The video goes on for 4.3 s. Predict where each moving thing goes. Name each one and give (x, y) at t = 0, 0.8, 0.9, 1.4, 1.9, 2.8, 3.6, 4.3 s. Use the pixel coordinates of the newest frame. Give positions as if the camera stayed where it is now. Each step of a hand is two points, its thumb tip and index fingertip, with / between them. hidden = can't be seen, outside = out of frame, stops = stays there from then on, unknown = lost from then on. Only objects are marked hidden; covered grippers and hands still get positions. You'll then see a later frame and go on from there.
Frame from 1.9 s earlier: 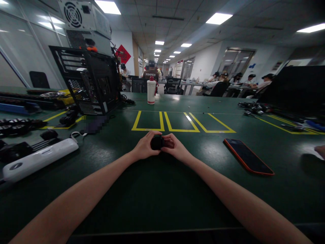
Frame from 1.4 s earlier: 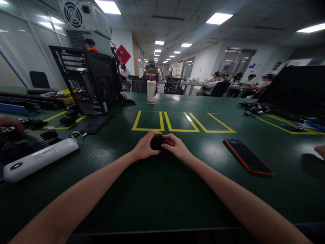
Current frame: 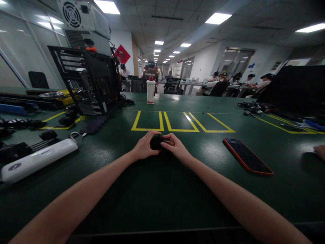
black round plastic part: (156, 142) (156, 142) (156, 142) (156, 142) (156, 142) (156, 142) (153, 139) (151, 150)
small black screw-on piece: hidden hidden hidden hidden hidden (167, 143) (171, 140) (172, 157)
left hand: (159, 151)/(161, 135) (159, 151)/(161, 135) (159, 151)/(161, 135) (159, 150)/(162, 135) (159, 151)/(161, 134) (159, 150)/(161, 134) (158, 146)/(157, 132) (154, 158)/(156, 142)
right hand: (162, 145)/(163, 139) (163, 143)/(162, 137) (163, 144)/(161, 137) (163, 143)/(162, 137) (162, 144)/(162, 139) (162, 147)/(163, 138) (167, 142)/(166, 136) (171, 162)/(167, 152)

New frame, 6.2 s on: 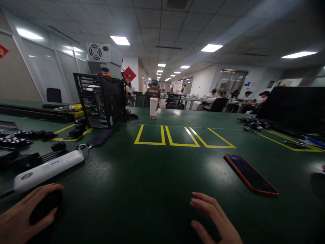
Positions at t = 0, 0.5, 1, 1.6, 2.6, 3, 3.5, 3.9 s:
black round plastic part: hidden (88, 178) (161, 151) (158, 150) stops
right hand: (198, 222)/(191, 203) (196, 206)/(188, 192) (163, 152)/(161, 149) (163, 156)/(162, 148) stops

